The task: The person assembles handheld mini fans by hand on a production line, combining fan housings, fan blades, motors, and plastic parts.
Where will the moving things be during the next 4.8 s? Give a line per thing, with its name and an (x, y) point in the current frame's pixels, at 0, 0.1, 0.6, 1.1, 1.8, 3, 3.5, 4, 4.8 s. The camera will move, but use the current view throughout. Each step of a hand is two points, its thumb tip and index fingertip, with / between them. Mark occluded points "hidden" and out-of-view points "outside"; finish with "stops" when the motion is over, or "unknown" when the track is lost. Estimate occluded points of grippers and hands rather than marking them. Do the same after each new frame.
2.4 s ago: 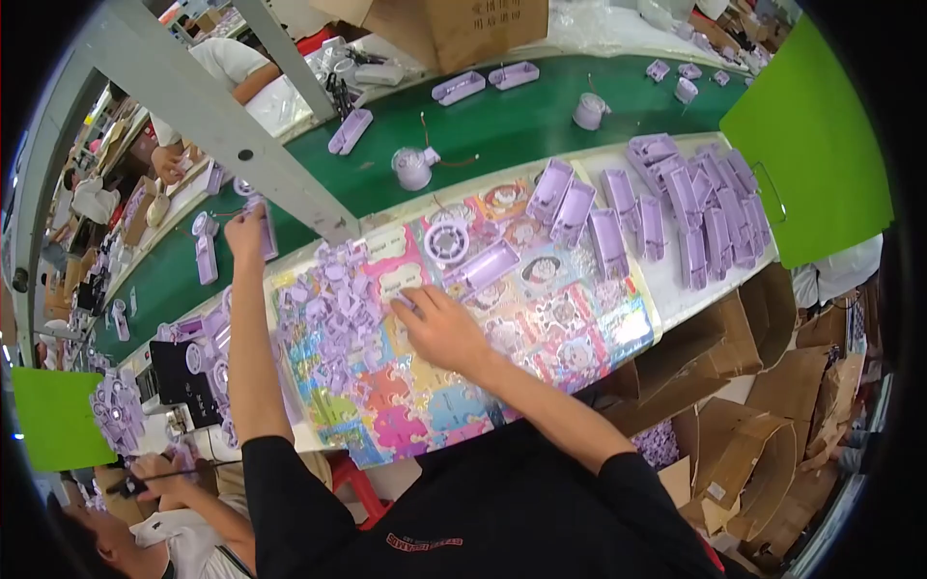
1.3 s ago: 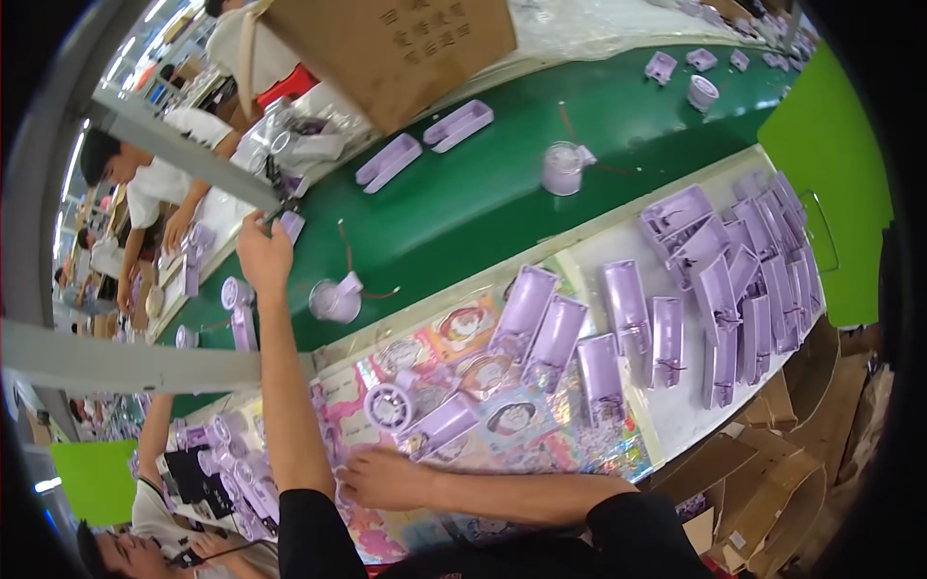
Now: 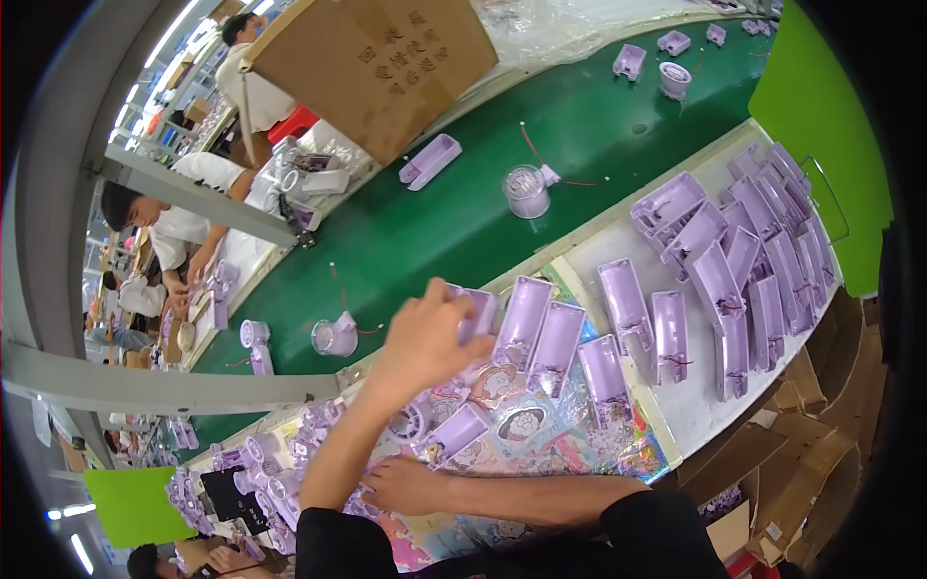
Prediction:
purple handle shell: (450, 301) (449, 309) (444, 348) stops
purple handle shell: (475, 317) (484, 322) (478, 339) stops
purple handle shell: (430, 161) (430, 161) (436, 166) (410, 316) (401, 343) stops
round purple fan head: (333, 337) (333, 337) (333, 337) (333, 337) hidden (428, 550) (428, 570) (460, 553) (534, 515)
small purple hinge cover: hidden hidden hidden hidden hidden (427, 547) (457, 535) (484, 522) (545, 473)
left hand: (486, 339)/(464, 319) (491, 330)/(468, 314) (440, 187)/(422, 153) (421, 321)/(437, 272) (331, 347)/(322, 320) (424, 501)/(448, 502) (434, 519)/(454, 520) (478, 527)/(477, 515) (384, 491)/(372, 487)
right hand: (378, 501)/(375, 497) (380, 499)/(378, 495) (381, 498)/(369, 483) (385, 497)/(374, 491) (387, 496)/(377, 491) (451, 559)/(413, 545) (456, 551)/(434, 542) (480, 537)/(474, 513) (538, 472)/(535, 459)

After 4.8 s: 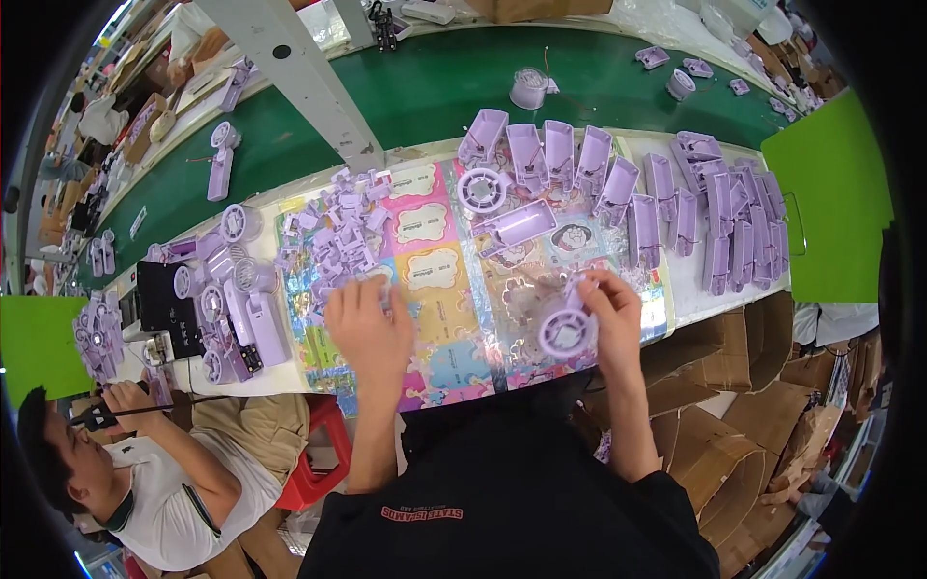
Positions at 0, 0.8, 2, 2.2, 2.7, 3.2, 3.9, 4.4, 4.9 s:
purple handle shell: (517, 226) (517, 226) (483, 322) (478, 342) (482, 347) (497, 309) (396, 106) (387, 108) (373, 112)
round purple fan head: (566, 333) (573, 295) (579, 316) (579, 304) (554, 316) (556, 313) (399, 47) (384, 58) (360, 77)
round purple fan head: (529, 90) (529, 90) (529, 90) (529, 90) (529, 90) (529, 90) (529, 90) (529, 90) (483, 164)
small purple hinge cover: (582, 289) (566, 263) (531, 316) (525, 316) hidden hidden hidden hidden hidden
left hand: (395, 290)/(383, 282) (350, 251)/(345, 252) (467, 269)/(488, 263) (485, 281)/(506, 302) (498, 300)/(511, 310) (515, 330)/(517, 306) (402, 72)/(388, 81) (430, 73)/(407, 46) (488, 161)/(491, 130)
right hand: (579, 285)/(574, 275) (560, 298)/(588, 265) (564, 340)/(556, 308) (570, 335)/(540, 313) (562, 340)/(527, 326) (557, 328)/(528, 317) (545, 279)/(549, 263) (550, 282)/(555, 269) (553, 277)/(556, 263)

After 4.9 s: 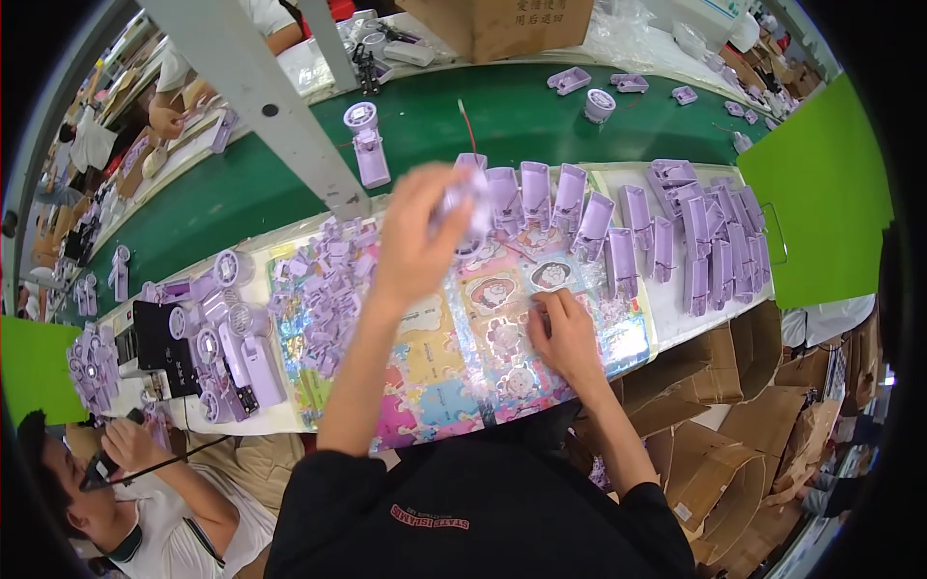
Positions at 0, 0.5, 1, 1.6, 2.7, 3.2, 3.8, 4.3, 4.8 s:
purple handle shell: (469, 171) (469, 171) (469, 171) (469, 171) (469, 171) (438, 189) (467, 296) (472, 318) (464, 313)
round purple fan head: (461, 207) (390, 403) (396, 395) (459, 396) (589, 328) (581, 323) (561, 319) (558, 331) (536, 304)
small purple hinge cover: hidden hidden (411, 282) (461, 352) (582, 306) (574, 302) (504, 315) (498, 315) (485, 302)
left hand: (463, 210)/(465, 178) (377, 363)/(417, 370) (379, 351)/(410, 348) (450, 362)/(448, 358) (460, 224)/(497, 194) (421, 196)/(446, 165) (470, 326)/(475, 268) (485, 341)/(488, 288) (480, 308)/(478, 285)
right hand: (533, 313)/(536, 299) (385, 280)/(363, 256) (424, 296)/(420, 275) (469, 364)/(470, 344) (541, 345)/(573, 306) (540, 340)/(570, 299) (526, 338)/(561, 281) (543, 340)/(551, 276) (531, 319)/(549, 269)

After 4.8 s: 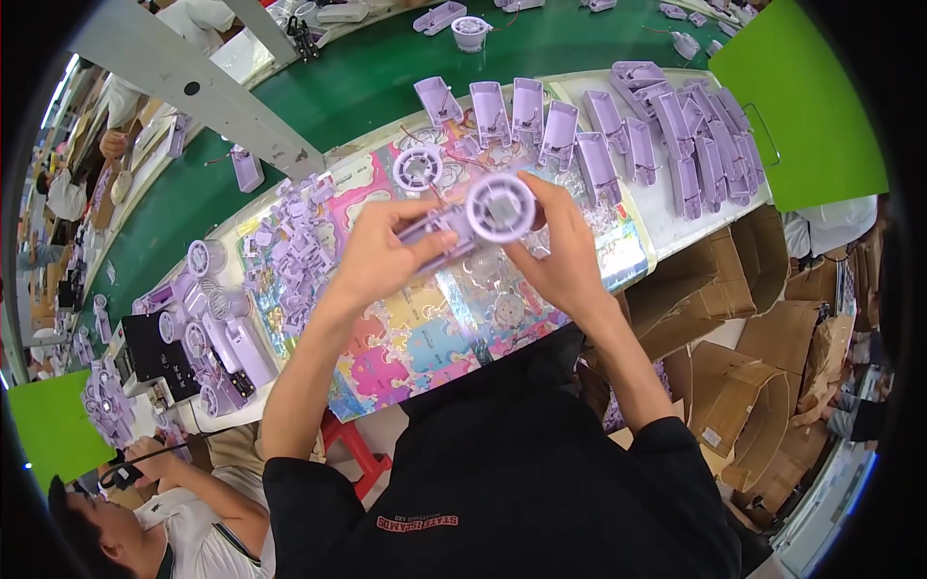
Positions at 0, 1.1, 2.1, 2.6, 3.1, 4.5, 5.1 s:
purple handle shell: (439, 104) (439, 104) (439, 104) (439, 104) (439, 104) (439, 104) (383, 107)
purple handle shell: (432, 239) (251, 157) stops
round purple fan head: (500, 208) (310, 73) stops
round purple fan head: (468, 33) (468, 33) (400, 180) (447, 271) (457, 290) (467, 296) (531, 237)
small purple hinge cover: hidden hidden (530, 188) (492, 227) (483, 255) (479, 266) (542, 206)
left hand: (452, 233)/(447, 211) (392, 57)/(382, 26) (431, 195)/(412, 155) (462, 286)/(445, 239) (471, 300)/(454, 259) (457, 269)/(461, 275) (377, 110)/(379, 72)
right hand: (511, 238)/(518, 178) (498, 192)/(497, 175) (534, 193)/(537, 177) (498, 243)/(486, 218) (493, 266)/(486, 242) (495, 270)/(478, 258) (506, 258)/(534, 211)

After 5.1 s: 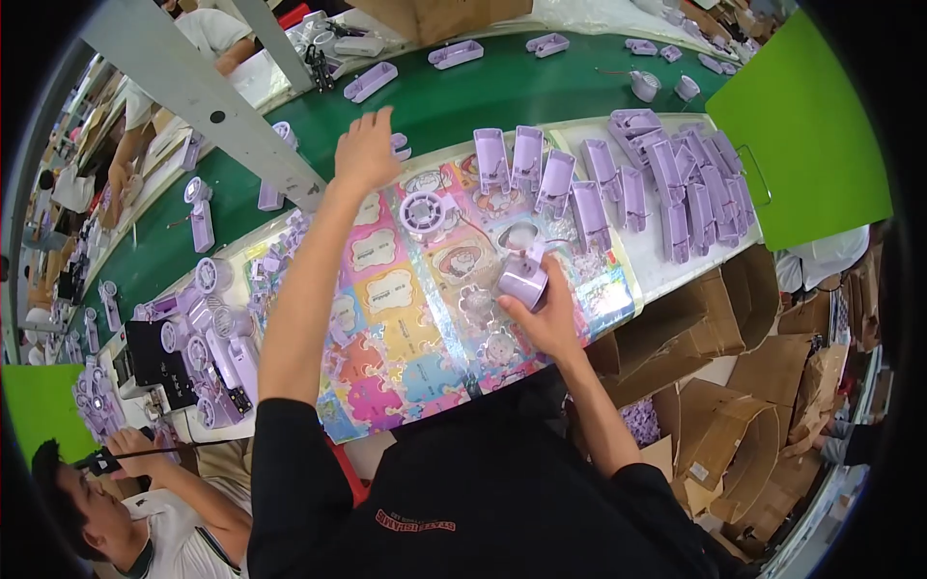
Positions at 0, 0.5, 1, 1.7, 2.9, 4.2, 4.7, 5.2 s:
purple handle shell: (391, 148) (426, 187) (452, 273) (417, 156) (331, 156) stops
round purple fan head: (422, 213) (422, 213) (422, 213) (422, 213) (422, 213) (422, 213) (419, 268) (411, 321)
round purple fan head: (523, 281) (537, 273) (529, 273) (464, 121) (335, 120) stops
purple handle shell: (369, 81) (369, 81) (369, 81) (369, 81) (339, 63) (429, 169) (417, 192) (417, 192)
purple handle shell: (455, 54) (455, 54) (455, 54) (455, 54) (455, 54) (469, 180) (456, 196) (456, 196)
small purple hinge cover: (535, 252) (514, 259) (481, 272) hidden hidden hidden hidden hidden
left hand: (385, 151)/(389, 114) (421, 214)/(428, 162) (461, 308)/(474, 253) (436, 166)/(433, 143) (351, 78)/(334, 72) (476, 218)/(436, 196) (449, 297)/(442, 275) (433, 340)/(440, 326)
right hand: (499, 300)/(526, 256) (513, 297)/(547, 243) (521, 291)/(523, 235) (518, 257)/(540, 211) (506, 270)/(509, 263) (497, 273)/(504, 240) (507, 272)/(507, 247) (345, 239)/(330, 223)

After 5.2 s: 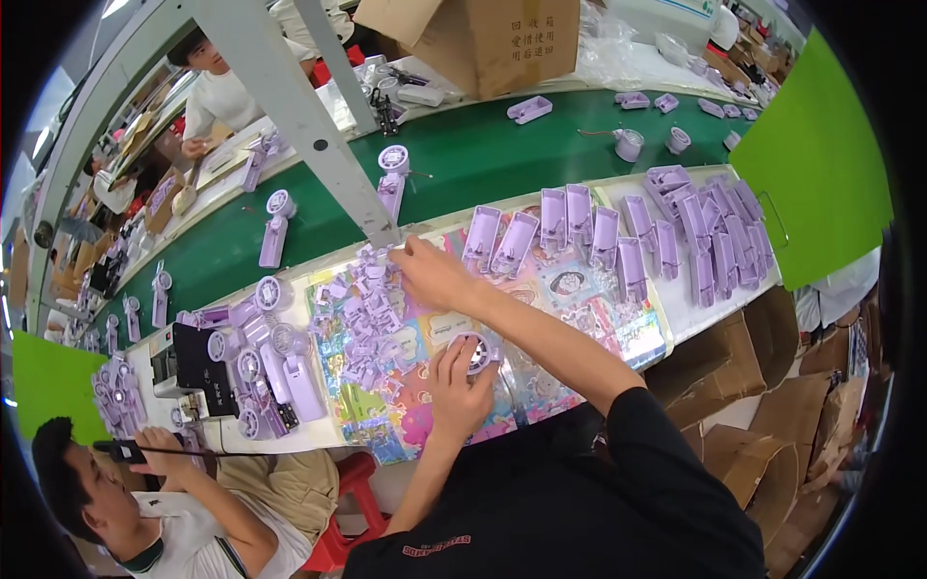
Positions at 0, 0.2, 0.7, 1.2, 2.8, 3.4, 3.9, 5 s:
round purple fan head: (474, 353) (479, 352) (477, 350) (474, 352) (473, 381) (552, 375) (573, 348) (549, 311)
purple handle shell: (481, 237) (481, 237) (481, 237) (481, 237) (481, 237) (481, 237) (460, 272) (485, 314)
small purple hinge cover: hidden (402, 261) (488, 280) (549, 315) (494, 365) (543, 344) (548, 331) hidden
left hand: (486, 374)/(494, 362) (487, 375)/(496, 363) (488, 369)/(482, 344) (491, 367)/(472, 331) (480, 368)/(478, 361) (458, 288)/(466, 265) (452, 287)/(454, 267) (497, 325)/(496, 294)
right hand: (409, 275)/(396, 259) (412, 276)/(402, 263) (484, 293)/(484, 278) (557, 334)/(545, 312) (491, 377)/(492, 353) (546, 336)/(540, 332) (552, 369)/(560, 330) (539, 332)/(526, 311)

